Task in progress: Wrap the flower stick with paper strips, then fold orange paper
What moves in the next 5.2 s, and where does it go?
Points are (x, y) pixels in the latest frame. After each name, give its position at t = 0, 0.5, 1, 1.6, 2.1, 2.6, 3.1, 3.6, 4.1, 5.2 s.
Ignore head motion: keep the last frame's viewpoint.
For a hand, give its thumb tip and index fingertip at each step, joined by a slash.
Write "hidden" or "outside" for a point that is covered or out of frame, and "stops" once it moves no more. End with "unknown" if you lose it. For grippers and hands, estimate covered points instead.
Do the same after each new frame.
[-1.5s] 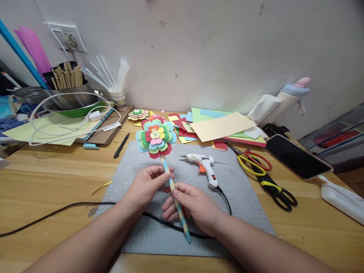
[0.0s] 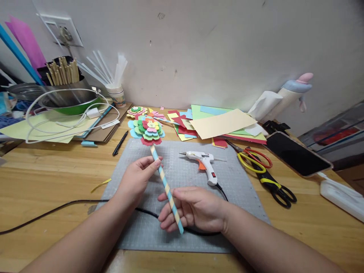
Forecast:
paper flower on striped stick: (159, 165) (147, 157) (146, 158) (145, 157) (145, 156) stops
scissors with red and yellow handles: (246, 155) (246, 155) (246, 155) (246, 155) (246, 155) (246, 155) (246, 155) (246, 155) (246, 155) (221, 218)
left hand: (164, 159)/(163, 161) (151, 151)/(151, 153) (148, 151)/(148, 153) (152, 151)/(147, 154) (151, 152)/(147, 152) (152, 152)/(148, 153) (150, 153)/(147, 154) (155, 153)/(156, 155) (153, 154)/(156, 151) (151, 155)/(157, 151)
right hand: (172, 187)/(160, 201) (172, 201)/(162, 205) (175, 206)/(161, 206) (174, 208)/(162, 208) (171, 200)/(167, 215) (170, 198)/(172, 211) (170, 195)/(169, 208) (172, 198)/(171, 211) (168, 195)/(167, 207) unknown

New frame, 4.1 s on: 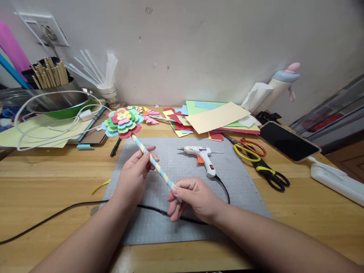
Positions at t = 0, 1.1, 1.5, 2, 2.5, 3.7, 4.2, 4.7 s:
scissors with red and yellow handles: (242, 146) (220, 206) (209, 237) (197, 236) (197, 234) (195, 233) stops

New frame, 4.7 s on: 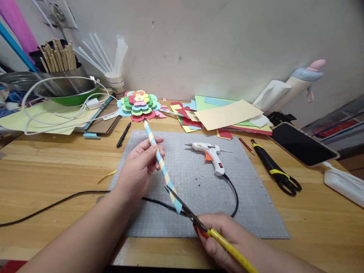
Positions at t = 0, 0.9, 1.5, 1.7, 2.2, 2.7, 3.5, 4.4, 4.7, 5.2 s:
paper flower on striped stick: (154, 143) (136, 136) (135, 138) (135, 137) (138, 139) (139, 138) (119, 137) (154, 145) (152, 147) (146, 140)
scissors with red and yellow handles: (207, 231) (204, 218) (202, 213) (202, 213) (204, 216) (203, 217) (212, 212) (203, 193) stops
left hand: (159, 145)/(162, 141) (146, 141)/(149, 137) (149, 144)/(149, 143) (149, 143)/(149, 143) (152, 144)/(151, 143) (152, 144)/(152, 143) (132, 136)/(132, 136) (167, 148)/(169, 152) (165, 149)/(169, 157) (156, 141)/(162, 147)
right hand: (203, 252)/(214, 251) (214, 225)/(196, 241) (211, 215)/(197, 230) (209, 210)/(197, 233) (203, 216)/(199, 239) (199, 218)/(201, 239) (208, 226)/(199, 220) (194, 186)/(197, 197) (198, 187)/(203, 205) (201, 179)/(204, 194)

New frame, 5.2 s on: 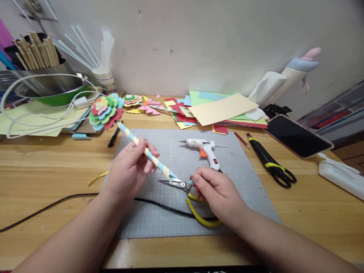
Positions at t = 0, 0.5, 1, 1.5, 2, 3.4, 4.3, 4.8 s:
paper flower on striped stick: (134, 139) (153, 148) (158, 152) (152, 148) (147, 143) (142, 144) (141, 142) (148, 143)
small blue paper offcut: (191, 183) hidden hidden hidden hidden (215, 183) hidden hidden
left hand: (146, 140)/(152, 146) (167, 153)/(170, 161) (170, 158)/(173, 158) (167, 154)/(167, 153) (166, 153)/(163, 150) (158, 149)/(156, 153) (166, 152)/(159, 154) (156, 148)/(161, 151)
right hand: (194, 177)/(198, 192) (185, 187)/(181, 193) (183, 200)/(176, 214) (180, 204)/(187, 202) (182, 194)/(188, 198) (213, 183)/(215, 192) (188, 190)/(189, 195) (183, 189)/(175, 206)

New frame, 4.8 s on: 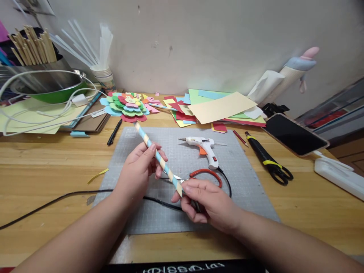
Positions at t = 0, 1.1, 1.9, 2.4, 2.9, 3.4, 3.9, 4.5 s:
paper flower on striped stick: (147, 140) (149, 140) (129, 134) (148, 140) (156, 140) (161, 147) (163, 143) (153, 140)
small blue paper offcut: hidden hidden (204, 178) (176, 156) (81, 175) stops
left hand: (156, 145)/(160, 149) (159, 147)/(162, 149) (144, 140)/(146, 143) (159, 144)/(161, 147) (164, 149)/(166, 153) (169, 150)/(175, 155) (166, 147)/(169, 155) (161, 142)/(160, 152)
right hand: (182, 186)/(174, 202) (182, 192)/(183, 206) (199, 167)/(195, 161) (179, 142)/(177, 133) (148, 131)/(137, 141) (175, 185)/(176, 186) (173, 182)/(169, 180) (209, 155)/(211, 150)

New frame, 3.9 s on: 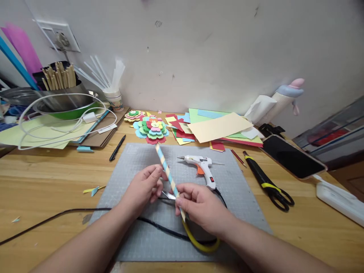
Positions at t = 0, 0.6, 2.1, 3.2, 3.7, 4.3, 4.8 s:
paper flower on striped stick: (163, 161) (154, 157) (161, 155) stops
scissors with red and yellow handles: (192, 220) (192, 220) (193, 212) (250, 178) (259, 173) (270, 166) hidden
white hot glue gun: (203, 165) (204, 167) (102, 194) hidden (39, 186) stops
left hand: (165, 167)/(168, 174) (161, 161)/(160, 171) (114, 219)/(108, 228) unknown
right hand: (170, 204)/(167, 201) (208, 175)/(210, 169) (201, 226)/(201, 210) (254, 188)/(252, 187) unknown

